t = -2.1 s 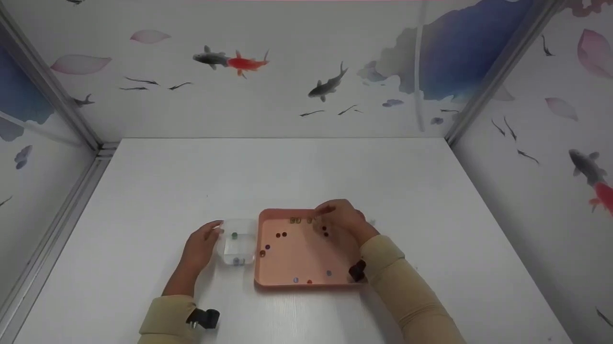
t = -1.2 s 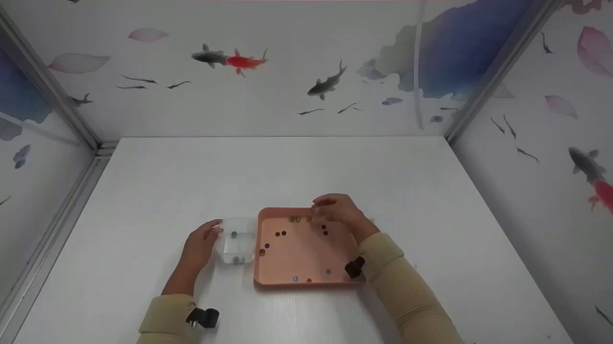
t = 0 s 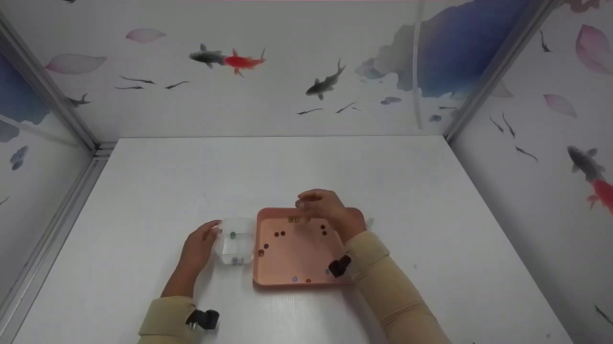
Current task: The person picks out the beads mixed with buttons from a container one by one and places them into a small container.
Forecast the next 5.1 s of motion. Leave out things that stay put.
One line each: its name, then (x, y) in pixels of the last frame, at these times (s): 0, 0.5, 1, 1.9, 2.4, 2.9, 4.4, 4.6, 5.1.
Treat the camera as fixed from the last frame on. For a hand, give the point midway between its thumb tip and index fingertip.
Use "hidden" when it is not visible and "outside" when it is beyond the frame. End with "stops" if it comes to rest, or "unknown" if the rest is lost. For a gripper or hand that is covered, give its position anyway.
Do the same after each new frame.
green glass bead: (297, 204) (289, 203) (280, 204) (264, 209) (256, 212) (249, 215) (236, 228) (235, 229) (233, 232)
right hand: (304, 202) (297, 201) (286, 203) (269, 208) (261, 211) (253, 214) (241, 227) (240, 227) (239, 232)

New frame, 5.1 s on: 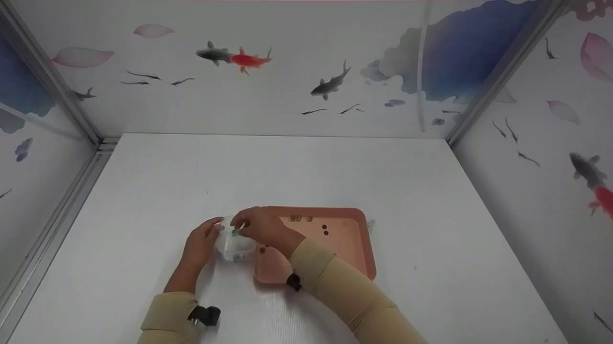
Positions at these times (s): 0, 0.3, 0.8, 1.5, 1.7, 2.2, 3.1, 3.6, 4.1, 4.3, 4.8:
right hand: (241, 230) (242, 230) (242, 228) (245, 224) (246, 222) (255, 218) (267, 209) (278, 204) (288, 199) (291, 197) (299, 195)

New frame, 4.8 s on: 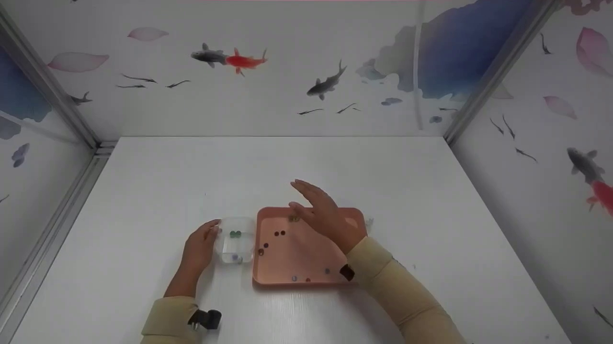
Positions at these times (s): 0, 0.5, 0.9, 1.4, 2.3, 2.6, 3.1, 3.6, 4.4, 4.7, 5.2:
right hand: (296, 195) (305, 192) (309, 192) (315, 193) (315, 200) (313, 203) (313, 208) (312, 213) (314, 218) stops

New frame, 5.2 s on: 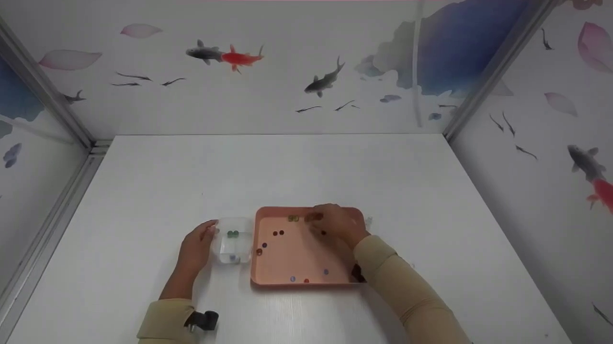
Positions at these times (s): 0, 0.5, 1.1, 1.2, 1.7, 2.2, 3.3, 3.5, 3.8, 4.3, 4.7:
clear yellowish glass bead: (306, 219) (306, 219) (304, 219) (304, 219) (301, 219) (302, 218) (302, 214) (301, 212) (303, 212) (304, 208) (304, 205)
right hand: (313, 220) (312, 221) (307, 221) (306, 221) (302, 217) (303, 217) (307, 216) (308, 216) (308, 213) (308, 206) (309, 204)

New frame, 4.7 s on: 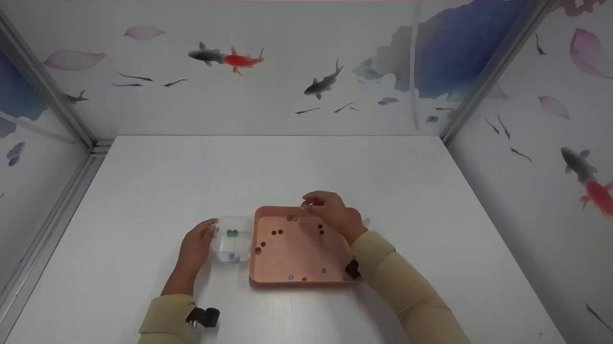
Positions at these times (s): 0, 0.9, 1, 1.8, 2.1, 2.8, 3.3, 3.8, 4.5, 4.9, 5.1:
clear yellowish glass bead: (303, 204) (301, 202) (300, 202) (290, 201) (285, 200) (277, 202) (268, 205) (259, 209) (245, 216) (241, 220) (239, 222)
right hand: (307, 204) (307, 201) (307, 201) (296, 200) (290, 199) (282, 201) (274, 205) (264, 210) (250, 217) (246, 221) (244, 223)

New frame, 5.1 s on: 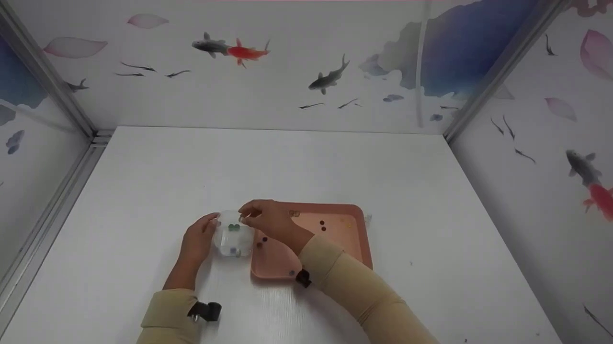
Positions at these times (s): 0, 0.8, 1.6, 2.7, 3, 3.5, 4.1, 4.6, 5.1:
clear yellowish glass bead: (241, 217) (238, 225) (235, 230) hidden hidden hidden (249, 240) stops
right hand: (246, 218) (243, 225) (240, 230) (241, 225) (242, 222) (246, 214) unknown

